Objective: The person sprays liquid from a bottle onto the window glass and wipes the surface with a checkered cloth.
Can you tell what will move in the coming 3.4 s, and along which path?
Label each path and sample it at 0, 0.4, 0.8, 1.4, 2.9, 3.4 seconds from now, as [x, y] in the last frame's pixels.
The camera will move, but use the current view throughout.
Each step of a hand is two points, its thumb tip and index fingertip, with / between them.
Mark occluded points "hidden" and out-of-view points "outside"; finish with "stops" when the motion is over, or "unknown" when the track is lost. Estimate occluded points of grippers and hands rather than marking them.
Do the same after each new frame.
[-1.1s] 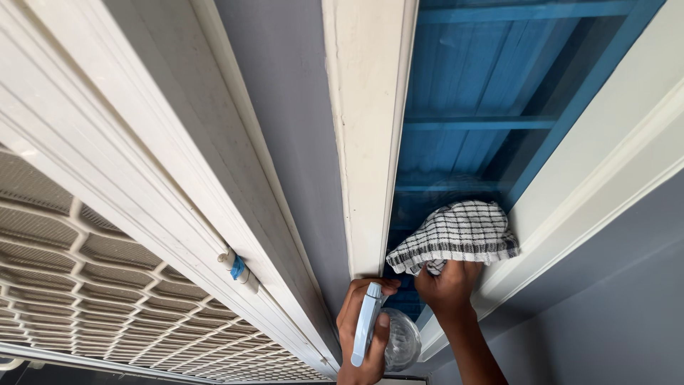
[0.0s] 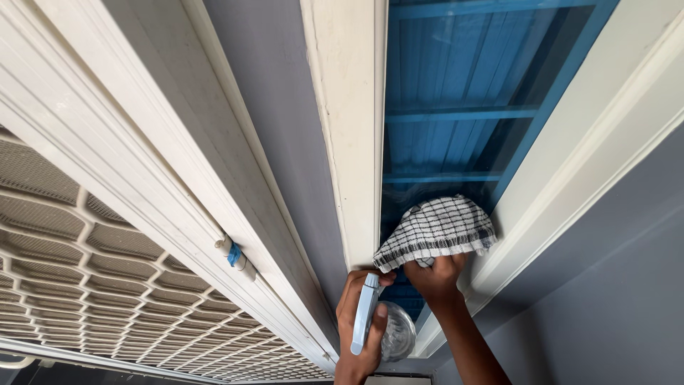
clear spray bottle with pale blue trigger: [381, 324] [386, 332] [391, 369] outside outside outside
black and white checkered cloth: [440, 230] [432, 246] [456, 272] [485, 319] outside outside
left hand: [384, 298]/[386, 279] [392, 304]/[391, 286] [398, 339]/[398, 315] outside/[421, 365] outside outside
right hand: [408, 241]/[414, 231] [415, 257]/[419, 244] [452, 284]/[463, 260] [497, 326]/[477, 308] outside outside

